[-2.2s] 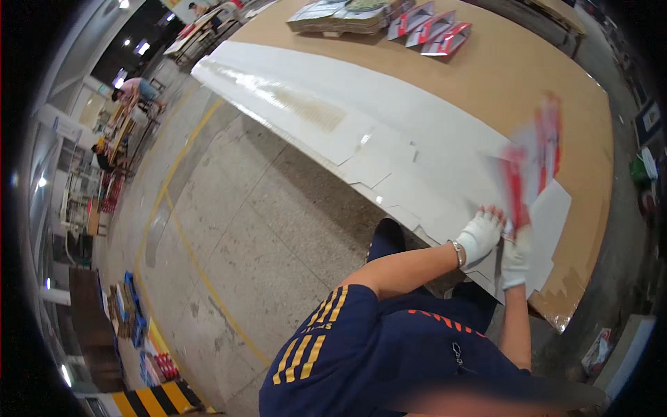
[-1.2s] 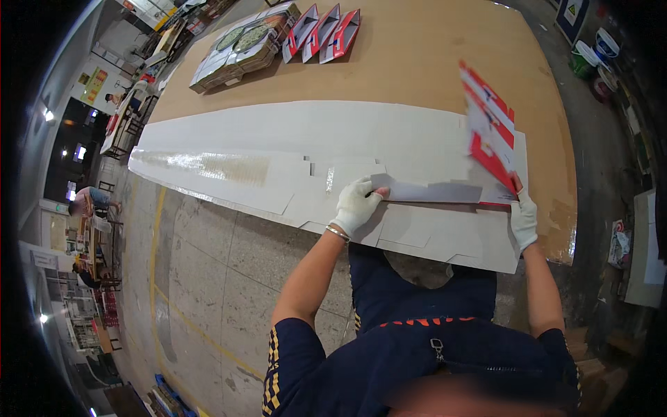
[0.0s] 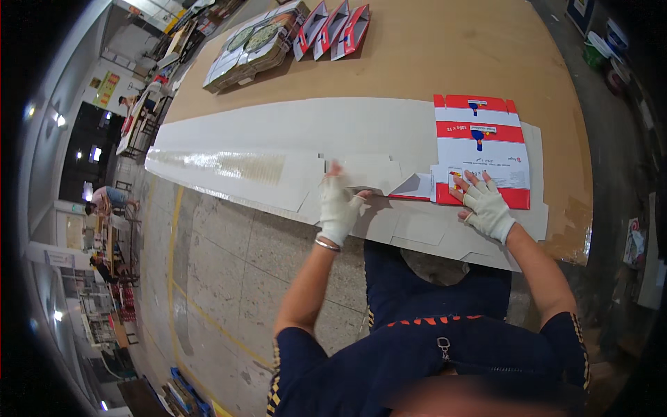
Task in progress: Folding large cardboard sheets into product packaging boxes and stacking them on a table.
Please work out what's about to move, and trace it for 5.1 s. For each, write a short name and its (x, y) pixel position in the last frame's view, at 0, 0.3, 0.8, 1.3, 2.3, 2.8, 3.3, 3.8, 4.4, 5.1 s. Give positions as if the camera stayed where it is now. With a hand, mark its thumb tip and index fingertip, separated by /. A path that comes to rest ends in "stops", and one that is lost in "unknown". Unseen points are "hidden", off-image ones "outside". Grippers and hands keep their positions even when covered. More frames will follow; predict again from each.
red and white cardboard box: (477, 156) (480, 156) (483, 157) (483, 158) (461, 119) (386, 32) (369, 31) stops
red and white cardboard box: hidden hidden hidden hidden hidden hidden (462, 186) (480, 190) (488, 187) (502, 176)
left hand: (365, 195)/(349, 163) (380, 173)/(366, 165) (424, 206)/(424, 172) (428, 206)/(427, 175) (461, 175)/(458, 150) (414, 226)/(412, 194) (419, 236)/(419, 203) (409, 226)/(406, 194) (415, 213)/(414, 202) (455, 199)/(459, 188)
right hand: (462, 215)/(454, 189) (460, 215)/(453, 190) (466, 200)/(452, 182) (464, 208)/(450, 194) (485, 199)/(480, 189) (405, 43)/(404, 40) (515, 179)/(520, 169) (551, 251)/(544, 232) (537, 248)/(539, 235) (516, 208)/(536, 196)

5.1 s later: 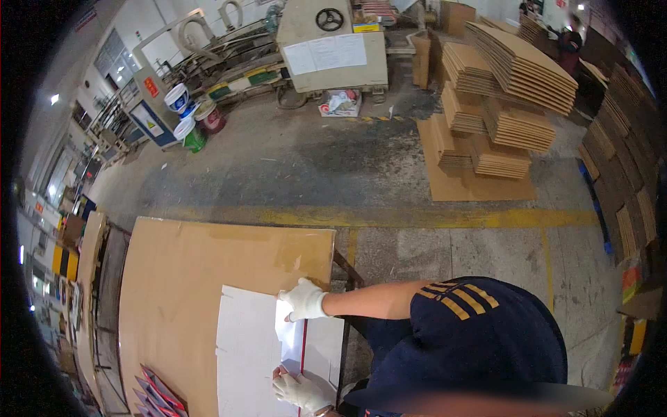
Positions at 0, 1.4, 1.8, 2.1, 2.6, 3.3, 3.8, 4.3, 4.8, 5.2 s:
red and white cardboard box: (266, 339) (226, 375) (240, 374) (234, 364) (244, 378) (244, 376) (244, 372) (245, 371) (243, 371) (236, 383)
left hand: (293, 375)/(284, 371) (311, 411)/(286, 415) outside outside outside outside (298, 410)/(269, 408) (295, 404)/(274, 402) (272, 393)/(250, 396) (260, 392)/(252, 382)
right hand: (291, 323)/(280, 297) (264, 329)/(237, 337) (280, 318)/(258, 330) (284, 322)/(257, 325) (306, 379)/(280, 383) (303, 380)/(279, 382) (290, 372)/(277, 383) (295, 374)/(282, 385) (294, 375)/(285, 382) (295, 366)/(298, 365)

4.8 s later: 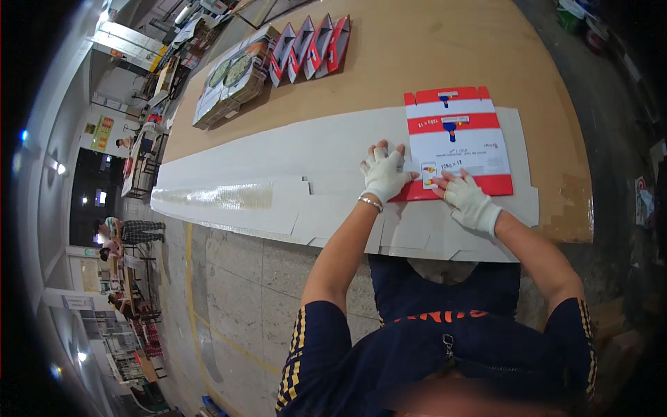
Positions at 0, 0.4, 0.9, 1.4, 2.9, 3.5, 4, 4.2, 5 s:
red and white cardboard box: (454, 149) (453, 149) (386, 49) (346, 47) stops
red and white cardboard box: hidden hidden hidden (429, 173) (456, 178) (471, 161) (477, 154) (422, 153) (477, 139)
left hand: (413, 175)/(399, 148) (425, 168)/(431, 154) (393, 221)/(388, 197) (402, 230)/(397, 201) (444, 228)/(445, 219) (453, 205)/(443, 174) (450, 207)/(451, 181) (454, 225)/(447, 198) (377, 204)/(380, 199)
right hand: (450, 204)/(439, 192) (476, 213)/(469, 211) (432, 68)/(429, 58) (426, 98)/(419, 83) (531, 208)/(536, 190) (539, 178)/(557, 160) (478, 194)/(480, 177) (471, 193)/(454, 172) (515, 187)/(506, 156)

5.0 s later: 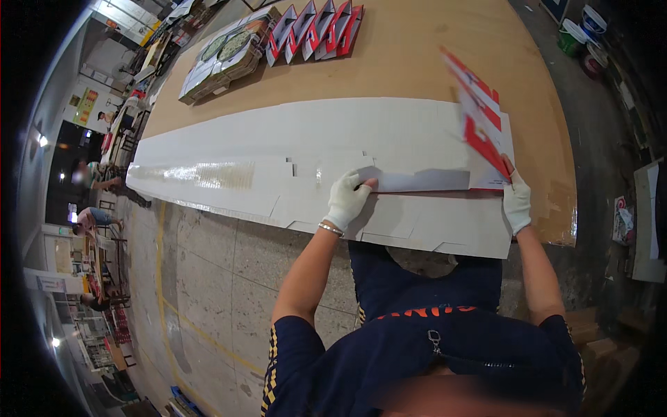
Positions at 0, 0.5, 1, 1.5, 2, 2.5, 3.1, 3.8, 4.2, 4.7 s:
red and white cardboard box: (477, 136) (456, 146) (453, 146) (457, 144) (460, 145) (459, 148) (461, 146) (383, 28) (359, 29) (359, 29)
red and white cardboard box: hidden hidden hidden hidden hidden hidden hidden hidden (434, 165) (459, 180)
left hand: (369, 190)/(372, 185) (394, 203)/(378, 165) (338, 215)/(341, 186) (348, 166)/(326, 161) (403, 199)/(401, 164) (406, 195)/(404, 168) (415, 147)/(414, 149) (406, 212)/(404, 179) (404, 220)/(406, 189) (396, 209)/(396, 182)
right hand: (507, 188)/(502, 157) (444, 209)/(437, 179) (442, 209)/(435, 180) (442, 208)/(435, 180) (444, 191)/(428, 174) (445, 200)/(430, 185) (461, 234)/(459, 230) (402, 40)/(401, 36) (428, 96)/(432, 100) (528, 237)/(527, 221)

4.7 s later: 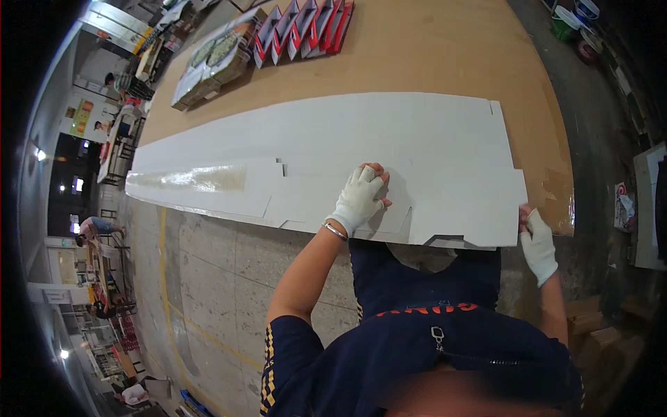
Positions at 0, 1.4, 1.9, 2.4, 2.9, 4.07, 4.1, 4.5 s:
red and white cardboard box: (448, 172) (452, 165) (455, 143) (494, 131) (433, 123) (439, 137) (438, 137) (435, 142)
left hand: (386, 204)/(385, 177) (435, 195)/(425, 192) (448, 183)/(430, 156) (439, 180)/(435, 162) (396, 222)/(388, 179) (366, 203)/(346, 166) (359, 208)/(339, 170) (336, 205)/(335, 185)
right hand: (523, 227)/(521, 210) (518, 184)/(530, 167) (516, 155)/(515, 151) (482, 168)/(483, 166) (495, 165)/(482, 136) (428, 200)/(417, 172) (427, 200)/(416, 172) (434, 197)/(420, 169)

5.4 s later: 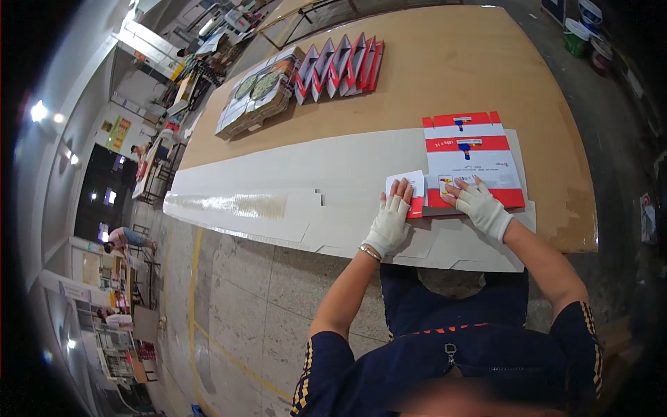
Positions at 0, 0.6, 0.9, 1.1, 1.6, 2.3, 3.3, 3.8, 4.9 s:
red and white cardboard box: (470, 169) (471, 166) (471, 164) (467, 163) (470, 150) (379, 62) stops
red and white cardboard box: hidden hidden hidden hidden hidden (419, 182) (470, 186) (471, 190) (507, 177)
left hand: (411, 216)/(406, 184) (426, 218)/(422, 190) (427, 216)/(421, 189) (427, 203)/(417, 175) (452, 185)/(452, 171) (431, 233)/(428, 204) (412, 241)/(413, 216) (421, 217)/(422, 208) (480, 217)/(483, 191)
right hand: (462, 211)/(446, 197) (457, 216)/(444, 204) (465, 224)/(446, 206) (465, 222)/(446, 204) (490, 224)/(487, 213) (389, 76)/(394, 73) (545, 228)/(536, 213) (526, 239)/(528, 221) (480, 213)/(478, 205)

